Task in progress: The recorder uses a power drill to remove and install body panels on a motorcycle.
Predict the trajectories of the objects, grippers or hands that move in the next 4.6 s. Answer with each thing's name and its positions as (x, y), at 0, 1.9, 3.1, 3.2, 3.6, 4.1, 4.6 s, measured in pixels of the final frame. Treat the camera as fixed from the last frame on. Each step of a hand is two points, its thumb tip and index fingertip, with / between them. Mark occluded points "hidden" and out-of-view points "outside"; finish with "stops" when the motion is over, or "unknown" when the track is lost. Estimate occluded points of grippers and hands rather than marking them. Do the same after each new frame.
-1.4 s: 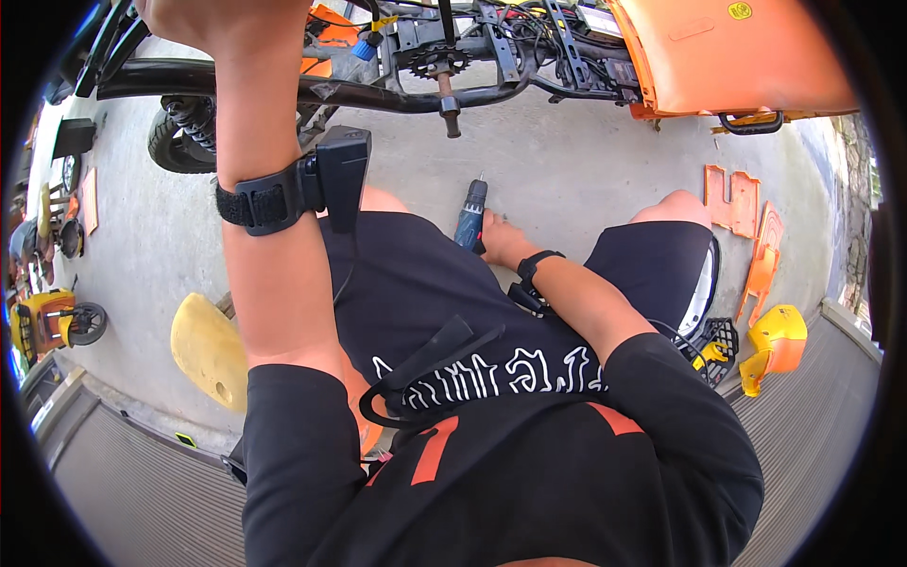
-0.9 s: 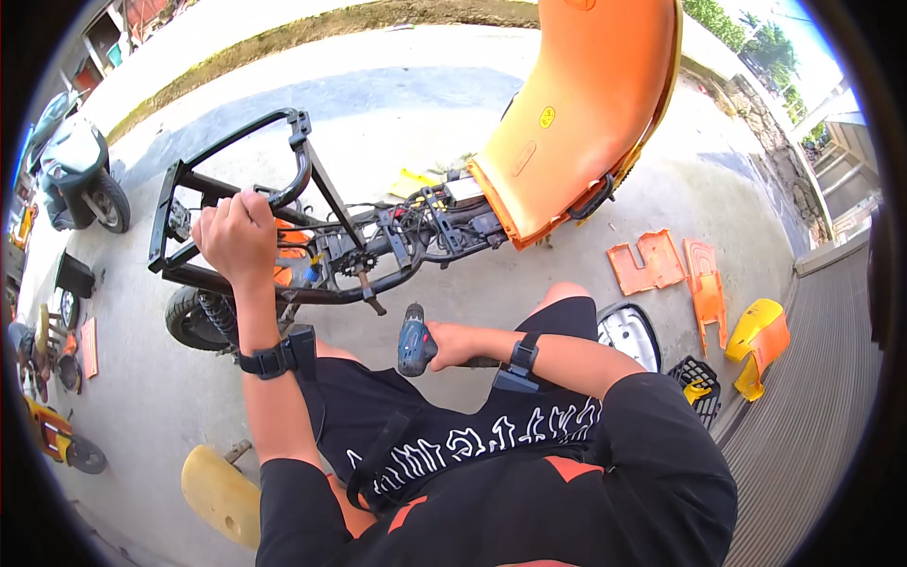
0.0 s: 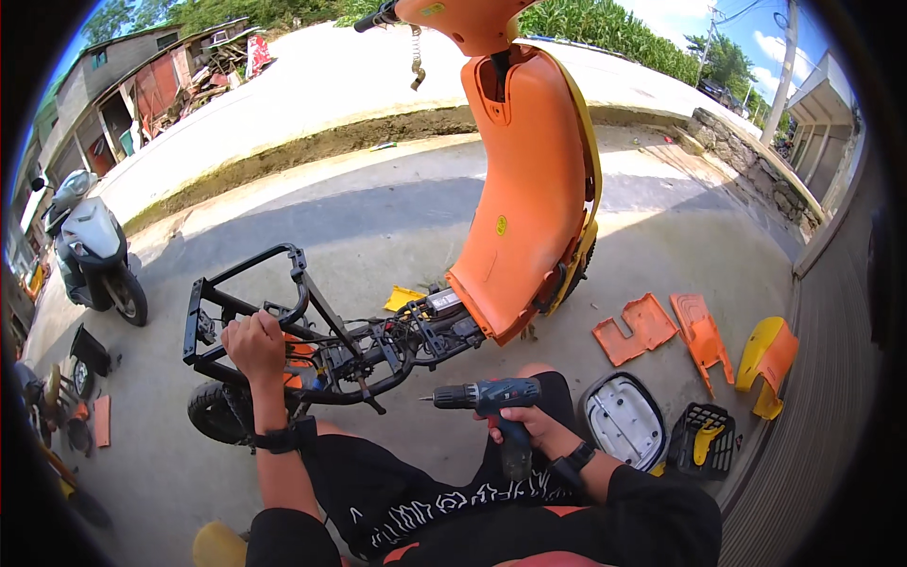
blue cordless drill: (502, 401) (514, 392) (438, 420) (450, 414) (447, 438) stops
silver driver bit: (427, 398) hidden (375, 426) (386, 403) (563, 439) hidden hidden
left hand: (261, 312)/(263, 328) (459, 336)/(464, 344) (369, 413)/(374, 410) (378, 389)/(380, 382) (460, 399)/(464, 385) (236, 276)/(223, 299) (251, 289)/(234, 303)
right hand: (533, 421)/(492, 401) (525, 390)/(496, 391) (426, 439)/(424, 432) (420, 418)/(416, 416) (568, 448)/(563, 452) (619, 463)/(624, 466) (607, 442)/(605, 443)

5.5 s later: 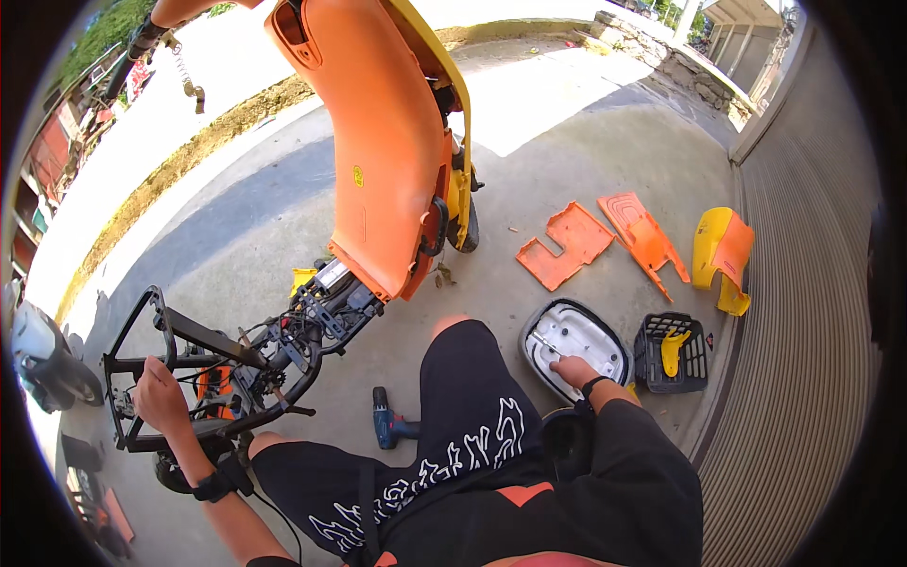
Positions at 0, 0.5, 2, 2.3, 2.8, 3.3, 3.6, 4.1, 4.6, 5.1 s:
blue cordless drill: (387, 422) (387, 422) (393, 417) (377, 412) (358, 400) (354, 399) (351, 399) (345, 419) (347, 424) (356, 445)
short dark screwdriver bit: hidden hidden (302, 421) (295, 417) (295, 399) (292, 402) hidden hidden hidden hidden
left hand: (150, 358)/(154, 366) (149, 356)/(155, 368) (287, 417)/(292, 411) (278, 413)/(282, 408) (280, 396)/(284, 395) (276, 400)/(279, 398) (280, 394)/(286, 391) (273, 401)/(284, 406) (276, 398)/(286, 410) (295, 395)/(310, 405)
right hand: (559, 370)/(554, 369) (560, 368)/(560, 368) (409, 430)/(386, 393) (379, 421)/(371, 385) (368, 420)/(344, 388) (363, 416)/(342, 381) (356, 416)/(339, 379) (351, 443)/(323, 406) (351, 450)/(348, 437) (374, 436)/(335, 422)

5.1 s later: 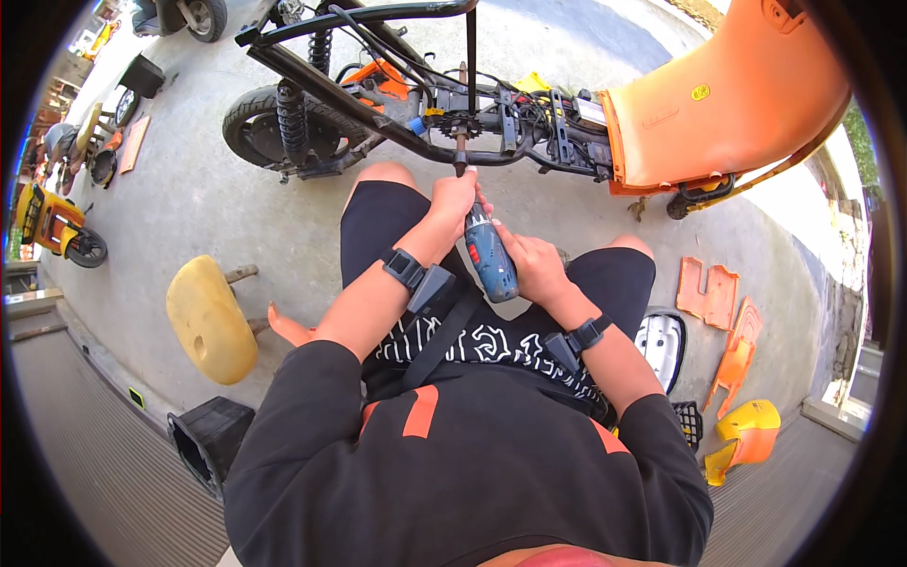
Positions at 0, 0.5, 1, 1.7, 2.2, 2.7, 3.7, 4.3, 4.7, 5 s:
blue cordless drill: (489, 255) (493, 255) (493, 252) (551, 254) (548, 290) (669, 366) (727, 499) (821, 364) hidden hidden
short dark screwdriver bit: hidden hidden hidden (507, 193) (476, 254) (560, 325) hidden hidden hidden hidden
left hand: (478, 161)/(481, 183) (498, 180)/(494, 194) (496, 181)/(495, 192) (338, 3)/(311, 40) (342, 9)/(327, 35) (355, 28)/(342, 32) outside unknown
right hand: (508, 264)/(498, 220) (517, 256)/(508, 217) (511, 259)/(511, 214) (533, 272)/(536, 246) (546, 307)/(534, 291) (669, 381)/(639, 376) (719, 490)/(714, 497) (820, 357)/(815, 360) unknown

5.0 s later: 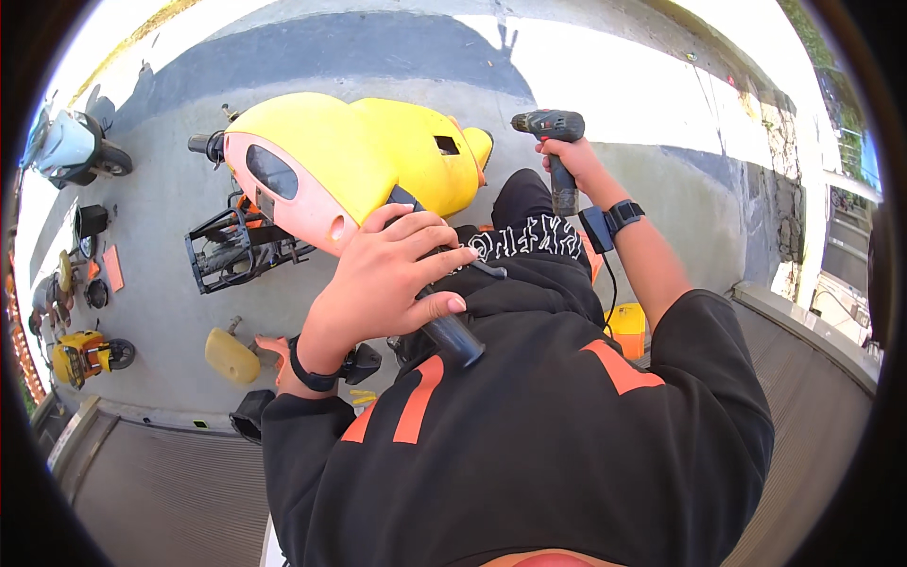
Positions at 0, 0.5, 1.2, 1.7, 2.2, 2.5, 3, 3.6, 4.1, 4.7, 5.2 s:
blue cordless drill: (556, 136) (519, 109) (607, 117) (590, 109) (464, 75) (477, 56) (533, 26) (531, 59) (491, 56) (404, 74) (386, 73)
scooter handlebar with yellow and orange cover: (308, 167) (308, 167) (279, 153) (298, 142) (295, 154) stops
left hand: (462, 299)/(468, 253) (455, 278)/(402, 293) (279, 326)/(234, 304) (240, 296)/(212, 264) (390, 312)/(366, 333) (489, 247)/(492, 243) (435, 227)/(436, 210) (459, 218)/(461, 201) (476, 235)/(481, 211) (473, 234)/(475, 220) (438, 220)/(430, 220)
right hand: (546, 148)/(542, 141) (524, 121)/(522, 121) (608, 127)/(607, 128) (590, 118)/(590, 118) (473, 82)/(473, 82) (484, 64)/(486, 62) (549, 31)/(539, 35) (539, 68)/(536, 65) (498, 66)/(496, 65) (405, 87)/(400, 85) (386, 88)/(376, 86)

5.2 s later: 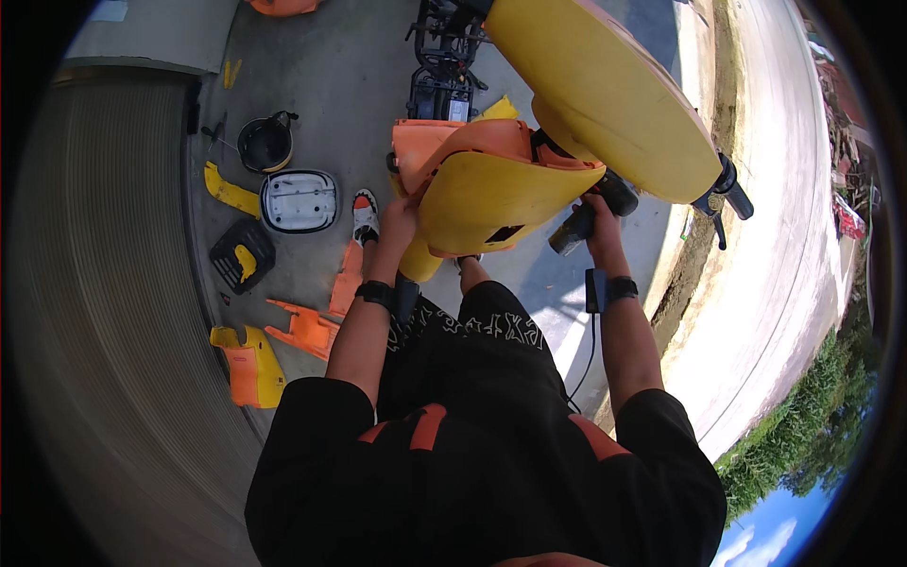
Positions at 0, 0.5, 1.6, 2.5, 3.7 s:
blue cordless drill: (602, 201) (589, 198) (602, 202) (594, 198) (611, 301)
scooter handlebar with yellow and orange cover: (607, 96) (607, 96) (607, 96) (607, 96) (569, 65)
yellow scooter front panel: (499, 201) (523, 211) (516, 207) (486, 198) (528, 218)
left hand: (416, 203)/(417, 193) (414, 152)/(434, 163) (413, 158)/(435, 171) (396, 139)/(413, 148) (735, 211)/(741, 180)
right hand: (588, 195)/(592, 185) (582, 188)/(578, 177) (605, 184)/(599, 173) (585, 199)/(580, 187) (609, 306)/(593, 300)

